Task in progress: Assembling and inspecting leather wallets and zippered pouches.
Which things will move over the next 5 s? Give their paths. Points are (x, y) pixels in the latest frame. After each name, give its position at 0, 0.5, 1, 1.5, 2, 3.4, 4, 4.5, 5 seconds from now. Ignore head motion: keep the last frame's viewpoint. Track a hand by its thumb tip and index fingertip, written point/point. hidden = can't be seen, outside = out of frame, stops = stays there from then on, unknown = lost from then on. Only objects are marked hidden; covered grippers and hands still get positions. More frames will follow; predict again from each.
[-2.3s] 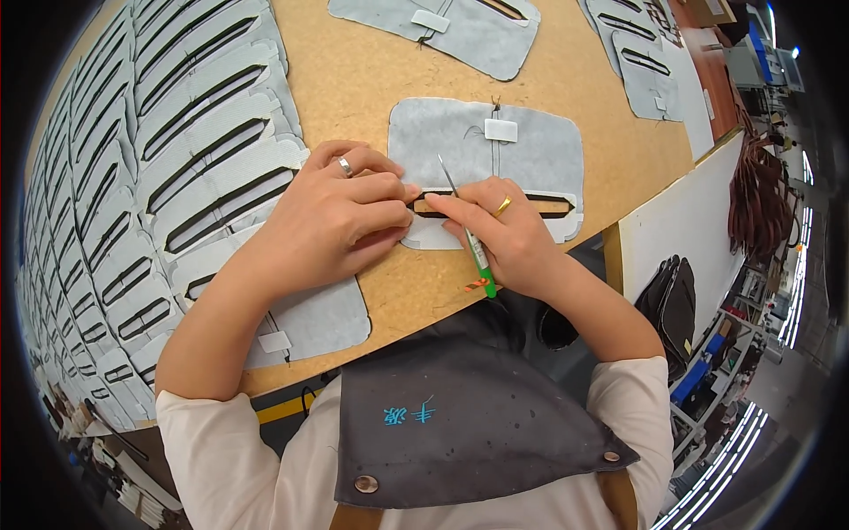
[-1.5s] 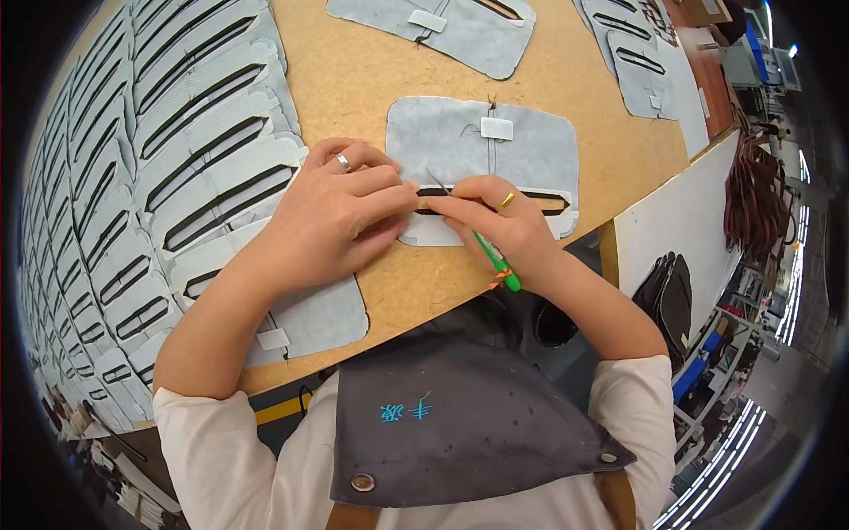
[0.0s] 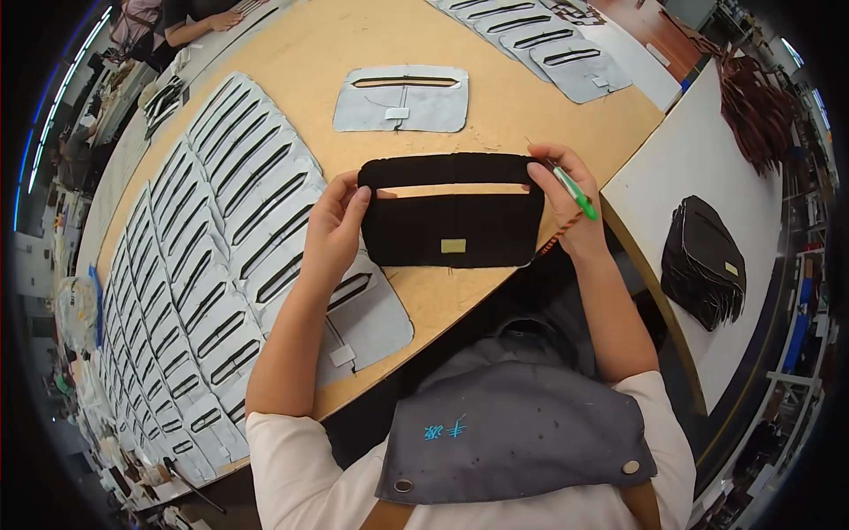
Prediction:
green-handled awl with orange cord: (568, 184) (551, 187) (551, 192) (530, 190) (531, 204) (701, 277) (698, 307) (414, 355) (438, 316)
black slotted pouch panel with grey backing: (452, 211) (439, 211) (440, 212) (428, 211) (449, 200) (708, 256) (701, 252) stops
left hand: (368, 189)/(378, 178) (357, 184)/(365, 182) (371, 196)/(362, 180) (348, 185)/(352, 186) (323, 182)/(329, 175) (217, 169)/(232, 142) (195, 168)/(208, 129) unknown
right hand: (532, 172)/(528, 157) (519, 174)/(516, 157) (518, 174)/(518, 157) (505, 182)/(506, 161) (514, 181)/(517, 171) (684, 277)/(702, 249) (679, 287)/(705, 260) (394, 346)/(380, 332) (406, 312)/(393, 291)

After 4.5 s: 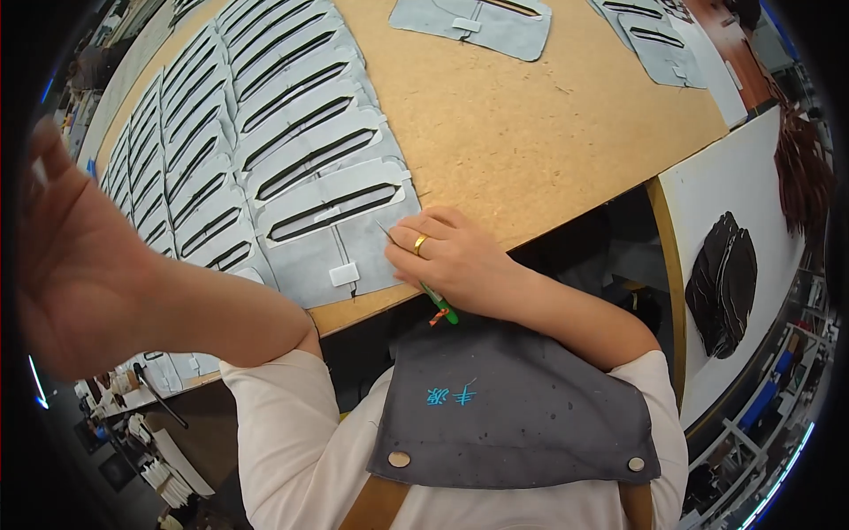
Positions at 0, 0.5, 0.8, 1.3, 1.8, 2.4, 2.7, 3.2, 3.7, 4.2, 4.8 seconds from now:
green-handled awl with orange cord: (428, 289) (470, 252) (628, 240) (648, 228) (657, 202) (636, 172) (631, 166) (604, 265) (631, 239) (649, 236) (624, 241)
black slotted pouch panel with grey backing: (474, 15) (474, 15) (474, 11) outside (525, 173) stops
right hand: (408, 274)/(397, 254) (434, 238)/(427, 211) (599, 191)/(597, 175) (628, 207)/(633, 190) (630, 181)/(617, 177) (608, 166)/(597, 182) (604, 166)/(595, 185) (575, 243)/(585, 233) (608, 217)/(609, 208) (621, 214)/(613, 209) (595, 212)/(600, 207)

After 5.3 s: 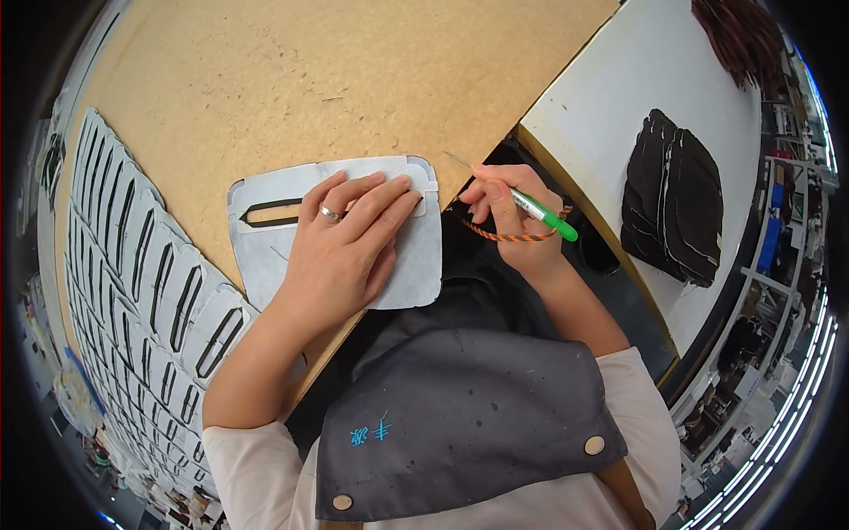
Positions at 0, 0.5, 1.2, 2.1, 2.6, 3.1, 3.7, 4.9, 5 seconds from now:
green-handled awl with orange cord: (525, 204) (521, 237) (538, 187) (564, 188) (457, 144) (452, 169) (499, 252) (475, 233) (476, 233)
black slotted pouch panel with grey backing: (336, 233) (335, 231) (335, 236) (292, 183) (305, 187) stops
left hand: (376, 239)/(414, 199) (376, 231)/(405, 191) (374, 233)/(393, 213) (264, 227)/(286, 243) (366, 247)/(374, 229) (371, 245)/(374, 233) (363, 241)/(377, 225) (369, 248)/(386, 214) (368, 245)/(387, 210)
right hand: (483, 183)/(474, 172) (469, 210)/(471, 195) (493, 175)/(476, 180) (517, 175)/(494, 182) (413, 160)/(412, 184) (408, 208)/(418, 208) (447, 240)/(448, 230) (430, 217)/(427, 214) (433, 218)/(430, 215)

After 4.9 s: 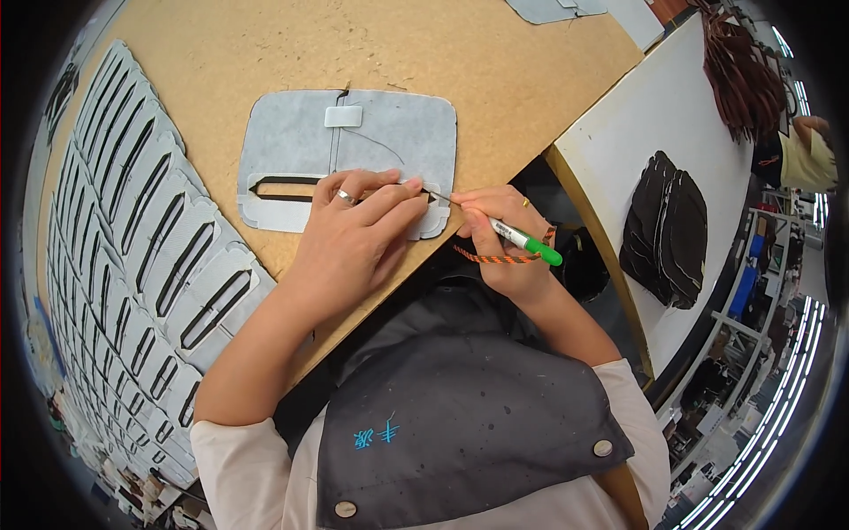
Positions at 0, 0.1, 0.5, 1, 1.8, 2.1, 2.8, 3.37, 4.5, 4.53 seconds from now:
green-handled awl with orange cord: (505, 232) (506, 232) (574, 221) (478, 238) (479, 230) (476, 236) (583, 165) (564, 152) (545, 142) (545, 143)
black slotted pouch panel with grey backing: (348, 160) (348, 160) (347, 161) (345, 159) (345, 159) (346, 157) (419, 149) (420, 145) (393, 138) (391, 139)
left hand: (396, 233)/(423, 202) (395, 230)/(425, 199) (394, 224)/(425, 178) (385, 204)/(397, 185) (393, 223)/(426, 190) (383, 205)/(402, 159) (270, 131)/(271, 107) (290, 125)/(284, 86) (279, 115)/(290, 97) (280, 115)/(291, 100)
right hand: (466, 212)/(464, 208) (469, 212)/(467, 209) (538, 194)/(530, 189) (447, 230)/(448, 217) (456, 216)/(447, 191) (445, 233)/(449, 198) (550, 132)/(546, 121) (535, 123)/(528, 117) (518, 108)/(507, 109) (518, 108)/(507, 109)

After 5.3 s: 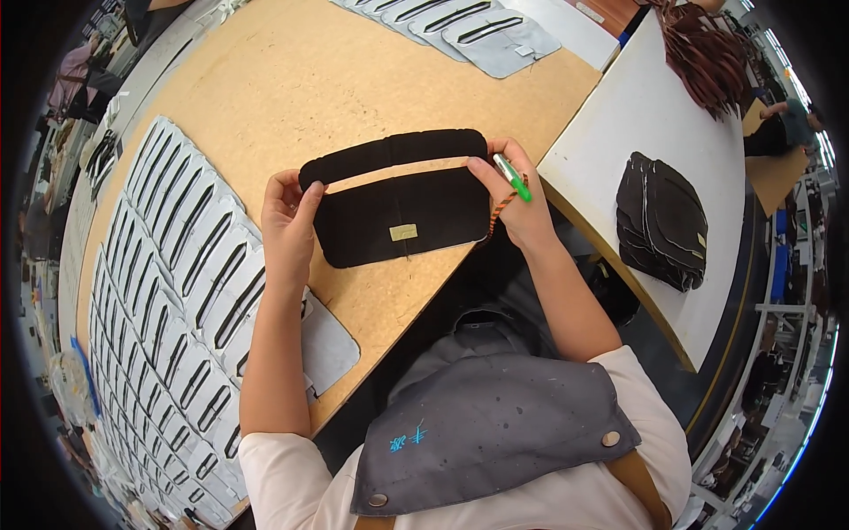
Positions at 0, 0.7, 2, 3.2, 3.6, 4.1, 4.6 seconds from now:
green-handled awl with orange cord: (507, 171) (505, 174) (494, 165) (500, 164) (494, 166) (499, 156) (513, 142)
black slotted pouch panel with grey backing: (398, 197) (396, 200) (386, 206) (386, 201) (381, 202) (375, 189) (370, 183)
left hand: (318, 184)/(311, 177) (315, 183)/(309, 168) (298, 191)/(298, 178) (308, 185)/(301, 167) (306, 184)/(297, 166) (284, 183)/(280, 160) (260, 182)/(256, 156)
right hand: (471, 159)/(475, 157) (468, 163)/(475, 159) (463, 148)/(467, 161) (469, 145)/(470, 159) (465, 147)/(467, 160) (465, 139)/(466, 150) (474, 126)/(473, 139)

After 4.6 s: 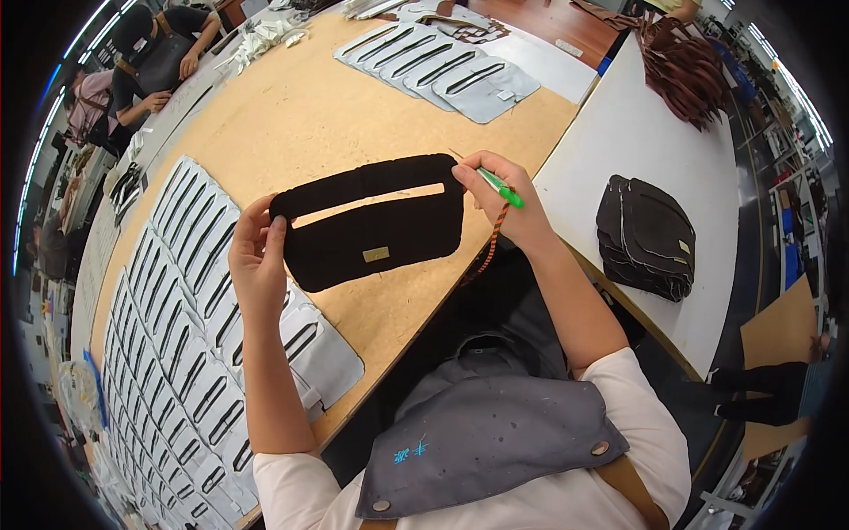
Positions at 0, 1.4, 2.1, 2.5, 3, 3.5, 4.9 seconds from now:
green-handled awl with orange cord: (491, 180) (478, 242) (496, 286) (480, 315) (500, 263) (472, 305) (734, 217)
black slotted pouch panel with grey backing: (371, 221) (377, 271) (377, 272) (378, 272) (379, 272) (376, 268) (618, 184)
left hand: (279, 219)/(276, 198) (418, 312)/(431, 290) (417, 313)/(434, 286) (424, 317)/(438, 287) (427, 317)/(440, 287) (413, 305)/(420, 270) (300, 246)/(304, 228)
right hand: (456, 169)/(458, 181) (451, 257)/(453, 264) (464, 286)/(466, 278) (452, 306)/(454, 294) (478, 264)/(481, 267) (455, 306)/(451, 284) (711, 175)/(711, 172)

